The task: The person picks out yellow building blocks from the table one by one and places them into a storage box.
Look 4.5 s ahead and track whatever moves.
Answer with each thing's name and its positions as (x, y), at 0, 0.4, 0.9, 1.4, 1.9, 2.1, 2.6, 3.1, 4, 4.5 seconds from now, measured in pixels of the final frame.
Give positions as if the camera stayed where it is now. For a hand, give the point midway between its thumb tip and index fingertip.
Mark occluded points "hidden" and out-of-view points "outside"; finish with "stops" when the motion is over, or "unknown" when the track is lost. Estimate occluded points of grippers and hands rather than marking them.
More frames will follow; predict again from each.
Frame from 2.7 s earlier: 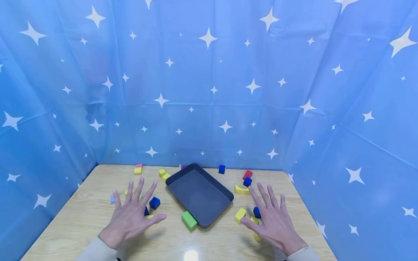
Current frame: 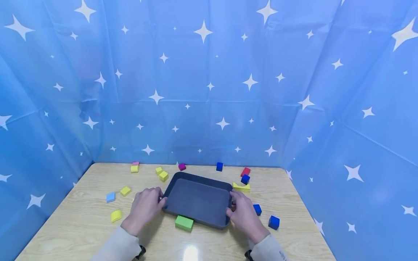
left hand: (168, 199) (167, 205) (168, 209) (171, 197) (173, 193) stops
right hand: (233, 201) (235, 198) (235, 197) (235, 198) (236, 196) (238, 194) (244, 186) stops

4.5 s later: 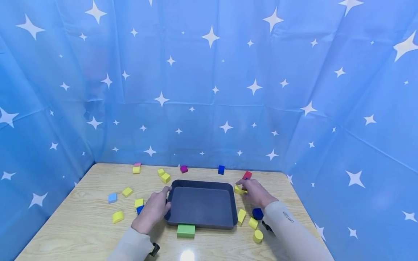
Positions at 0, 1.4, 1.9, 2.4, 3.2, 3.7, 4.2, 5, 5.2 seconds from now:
yellow arch block: (242, 191) (237, 182) (225, 182) (220, 188) (218, 193) stops
right hand: (245, 190) (242, 180) (230, 181) (224, 187) (223, 192) (223, 192) (223, 191) (227, 190) (229, 190)

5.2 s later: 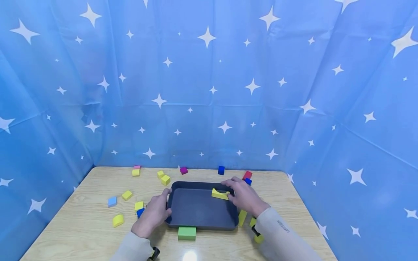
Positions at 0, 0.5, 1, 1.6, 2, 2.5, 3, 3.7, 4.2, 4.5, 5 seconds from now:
yellow rectangular block: (242, 217) (242, 217) (242, 217) (242, 217) (242, 215) (243, 216) (245, 212) (247, 206) (243, 206) (241, 204) (232, 203)
right hand: (229, 190) (237, 194) (247, 202) (244, 216) (243, 217) (243, 218) (247, 214) (249, 205) (246, 204) (243, 204) (234, 203)

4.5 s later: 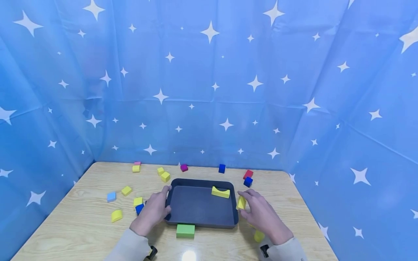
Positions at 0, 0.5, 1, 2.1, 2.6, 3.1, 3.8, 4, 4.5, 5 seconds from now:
yellow rectangular block: (242, 203) (232, 202) (227, 203) (225, 206) stops
right hand: (244, 203) (235, 201) (229, 203) (227, 205) (227, 205) (231, 203) (242, 202) (245, 201) (251, 211) (255, 230)

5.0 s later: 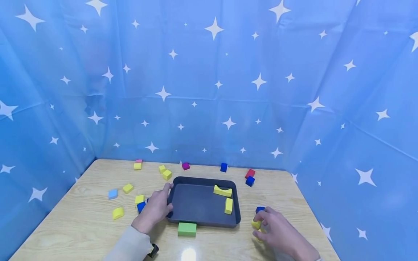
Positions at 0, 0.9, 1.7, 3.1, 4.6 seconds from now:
yellow cylinder block: (261, 233) (259, 233) (255, 229) (243, 211) (217, 203)
right hand: (257, 230) (258, 236) (255, 231) (244, 210) (219, 204)

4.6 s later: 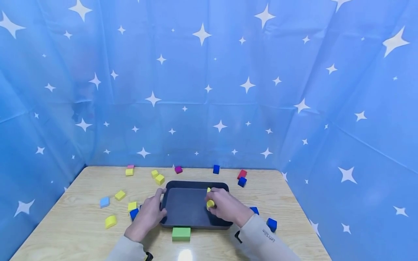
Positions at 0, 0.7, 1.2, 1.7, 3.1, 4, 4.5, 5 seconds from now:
right hand: (212, 207) (213, 209) (218, 207) (228, 205) (246, 216) (249, 221) stops

